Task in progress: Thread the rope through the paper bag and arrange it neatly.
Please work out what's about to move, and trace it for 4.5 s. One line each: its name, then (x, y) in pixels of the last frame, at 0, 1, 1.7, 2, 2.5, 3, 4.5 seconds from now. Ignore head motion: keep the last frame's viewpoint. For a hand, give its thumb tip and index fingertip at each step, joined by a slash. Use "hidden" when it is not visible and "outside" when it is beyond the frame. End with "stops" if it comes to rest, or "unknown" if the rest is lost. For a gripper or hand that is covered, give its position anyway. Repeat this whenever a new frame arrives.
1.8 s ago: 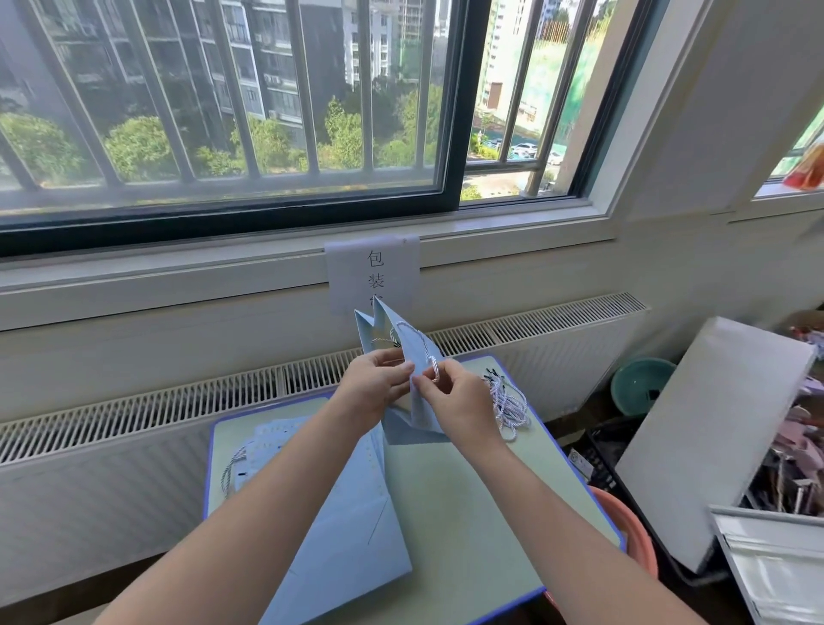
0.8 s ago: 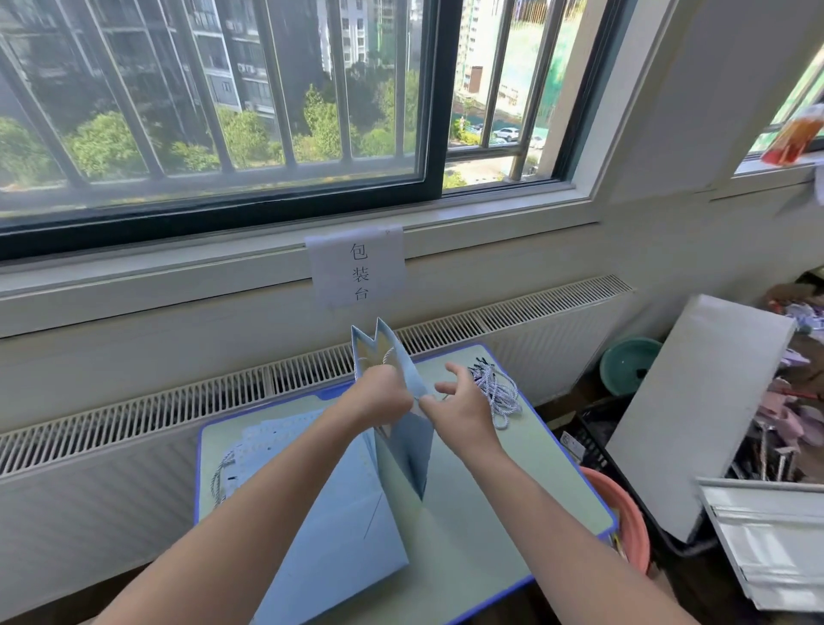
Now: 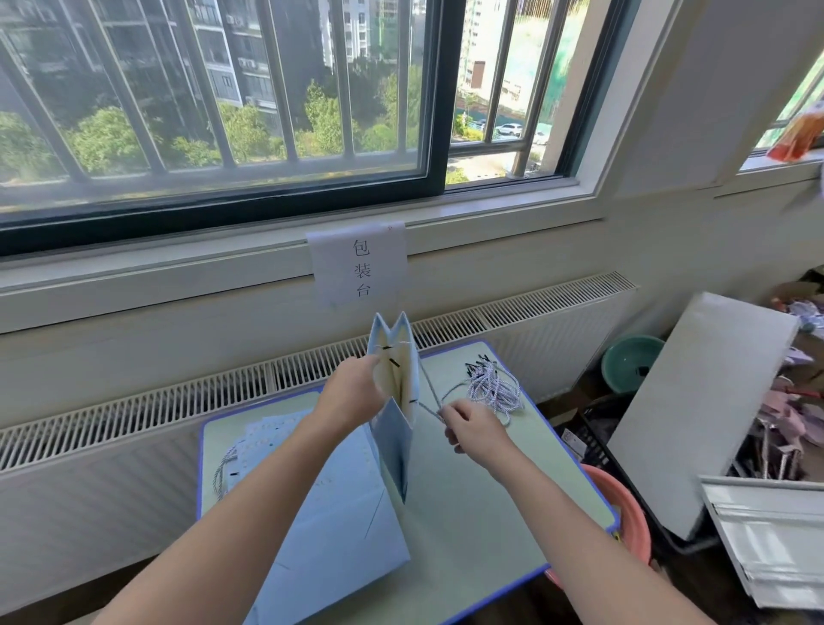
light blue paper bag: (397, 406) (412, 413) (417, 409) (422, 404) (424, 404) (464, 409) (451, 470)
white rope handle: hidden (393, 370) (395, 401) (400, 373) (405, 390) (475, 411) (454, 454)
left hand: (365, 384)/(376, 361) (404, 372)/(395, 360) (382, 388)/(378, 379) (420, 403)/(417, 406) (413, 407)/(418, 397) (422, 352)/(423, 354) (465, 483)/(452, 457)
right hand: (444, 411)/(437, 424) (418, 371)/(416, 372) (444, 372)/(436, 376) (440, 364)/(433, 367) (431, 375)/(432, 365) (488, 345)/(491, 336) (476, 458)/(465, 443)

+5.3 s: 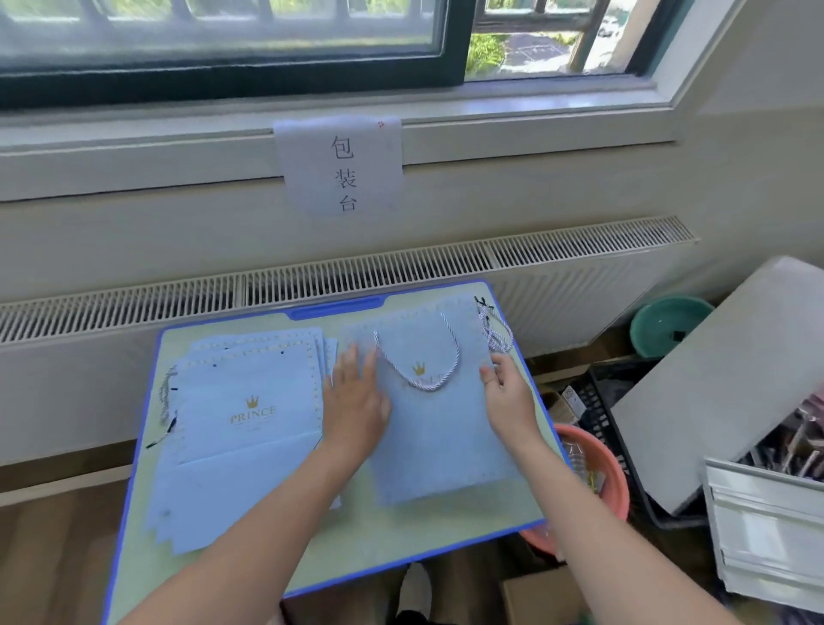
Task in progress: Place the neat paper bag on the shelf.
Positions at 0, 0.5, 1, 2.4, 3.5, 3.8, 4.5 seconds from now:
light blue paper bag: (429, 402) (175, 363) outside hidden hidden hidden hidden
white rope handle: (425, 387) (173, 335) outside hidden hidden hidden hidden
left hand: (377, 395)/(369, 354) (115, 334)/(29, 301) outside unknown
right hand: (482, 366)/(479, 365) (256, 302)/(268, 274) outside unknown

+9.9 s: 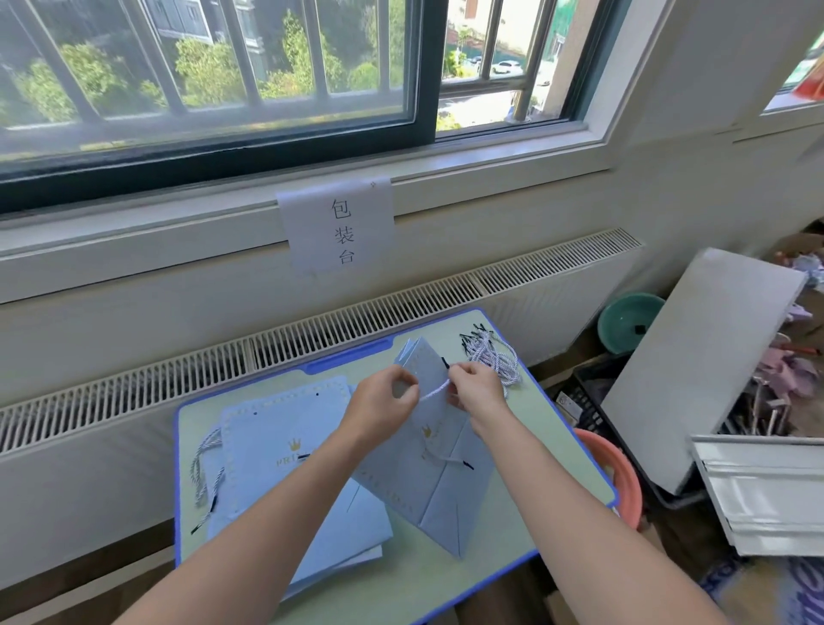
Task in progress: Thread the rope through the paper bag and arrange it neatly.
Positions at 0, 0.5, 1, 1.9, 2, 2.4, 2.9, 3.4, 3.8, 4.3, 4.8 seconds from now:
light blue paper bag: (426, 451) (424, 441) (424, 436) (432, 429) (427, 429) (439, 422) (451, 411) (455, 418) (442, 403) (435, 405) (427, 403)
white rope with black tips: (431, 406) (464, 418) (463, 407) (445, 359) (446, 360) (460, 397) (451, 363) (467, 400) (448, 372) (447, 357) (431, 362)
white rope with black tips: (306, 456) hidden hidden hidden hidden (374, 419) hidden hidden hidden (371, 429) (370, 430)
left hand: (412, 384)/(417, 380) (396, 381)/(413, 372) (404, 375)/(419, 351) (407, 375)/(429, 351) (413, 374)/(430, 344) (399, 371)/(423, 340) (419, 380)/(422, 389) (447, 363)/(445, 381) (413, 358)/(422, 354) (415, 382)/(423, 361) (408, 381)/(422, 362)
right hand: (453, 377)/(446, 375) (432, 370)/(426, 366) (431, 362)/(425, 362) (436, 354)/(429, 357) (435, 357)/(428, 358) (421, 377)/(423, 356) (469, 362)/(461, 345) (461, 369)/(449, 355) (464, 408)/(478, 429) (439, 396)/(434, 396) (426, 403)/(424, 407)

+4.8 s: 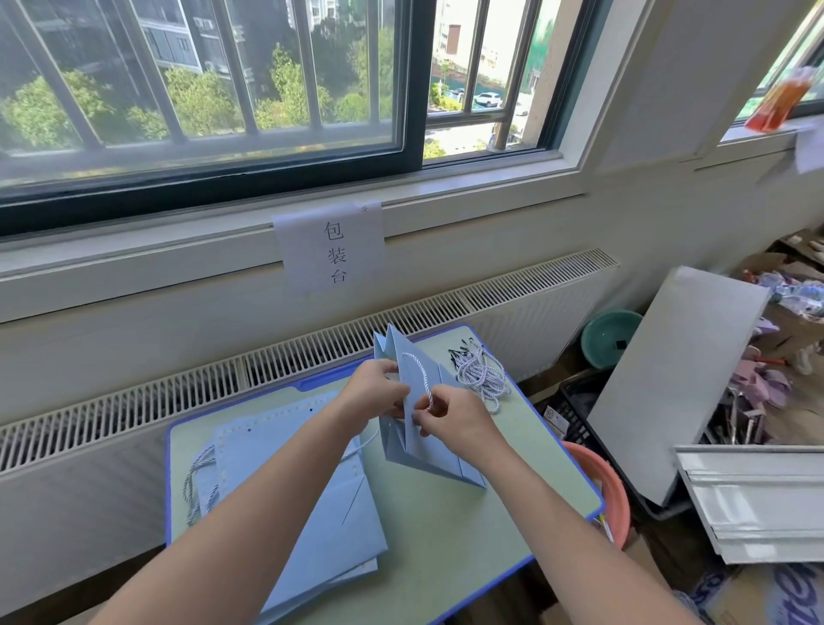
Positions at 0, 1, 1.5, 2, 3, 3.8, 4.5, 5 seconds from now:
light blue paper bag: (420, 415) (419, 389) (435, 381) (415, 379) (394, 404) (378, 432) (399, 413) (399, 411)
white rope with black tips: (424, 374) (429, 383) (457, 357) hidden hidden hidden hidden hidden
white rope with black tips: (364, 443) (348, 450) (368, 450) (416, 471) (405, 390) (441, 385) (425, 415) (421, 413)
left hand: (402, 392)/(414, 374) (391, 386)/(379, 393) (431, 378)/(424, 382) (392, 331)/(375, 346) (368, 352)/(362, 358) (364, 373)/(383, 356) (386, 361)/(404, 339) (394, 359)/(412, 346)
right hand: (419, 414)/(417, 417) (448, 376)/(438, 372) (460, 333)/(447, 341) (382, 398)/(403, 384) (421, 382)/(421, 377) (482, 316)/(476, 314) (414, 344)/(409, 348) (407, 345)/(403, 349)

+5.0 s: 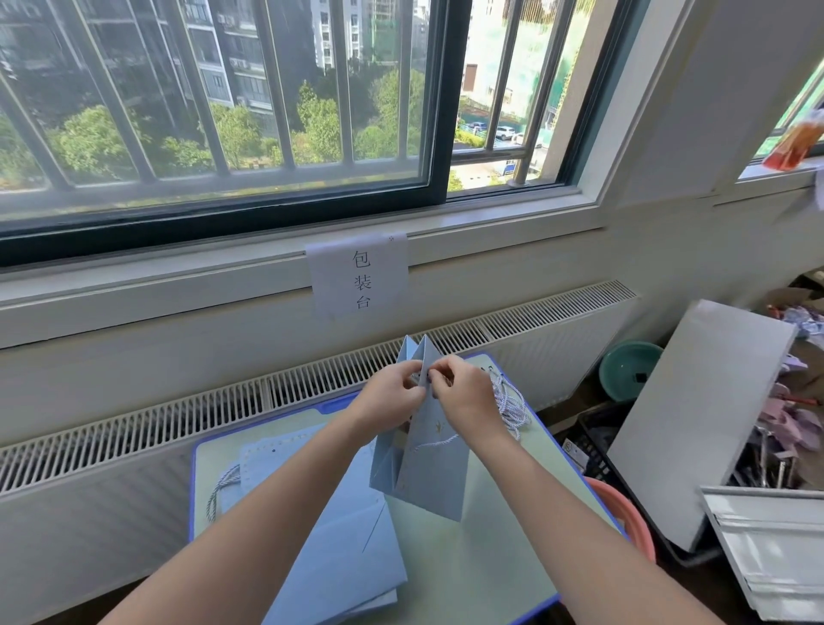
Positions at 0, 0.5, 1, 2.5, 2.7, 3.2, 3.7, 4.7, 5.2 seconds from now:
light blue paper bag: (425, 438) (426, 451) (438, 433) (429, 431) (437, 431) (454, 437) (468, 428) (471, 463) (470, 501)
white rope with black tips: hidden hidden hidden (409, 374) (416, 389) (410, 429) (447, 403) (471, 457) (467, 479)
white rope with black tips: (445, 441) (447, 448) (440, 392) (452, 378) (457, 383) (490, 381) hidden hidden hidden
left hand: (422, 386)/(439, 374) (412, 380)/(418, 389) (413, 420)/(406, 424) (425, 375)/(416, 365) (422, 386)/(424, 389) (392, 420)/(394, 417) (460, 425)/(455, 428) (407, 402)/(402, 404) (445, 455)/(432, 432)
right hand: (432, 373)/(429, 376) (427, 405)/(419, 380) (462, 387)/(458, 376) (435, 375)/(441, 382) (460, 383)/(460, 394) (494, 388)/(491, 398) (493, 381)/(496, 395) (504, 382)/(517, 378) (475, 423)/(470, 410)

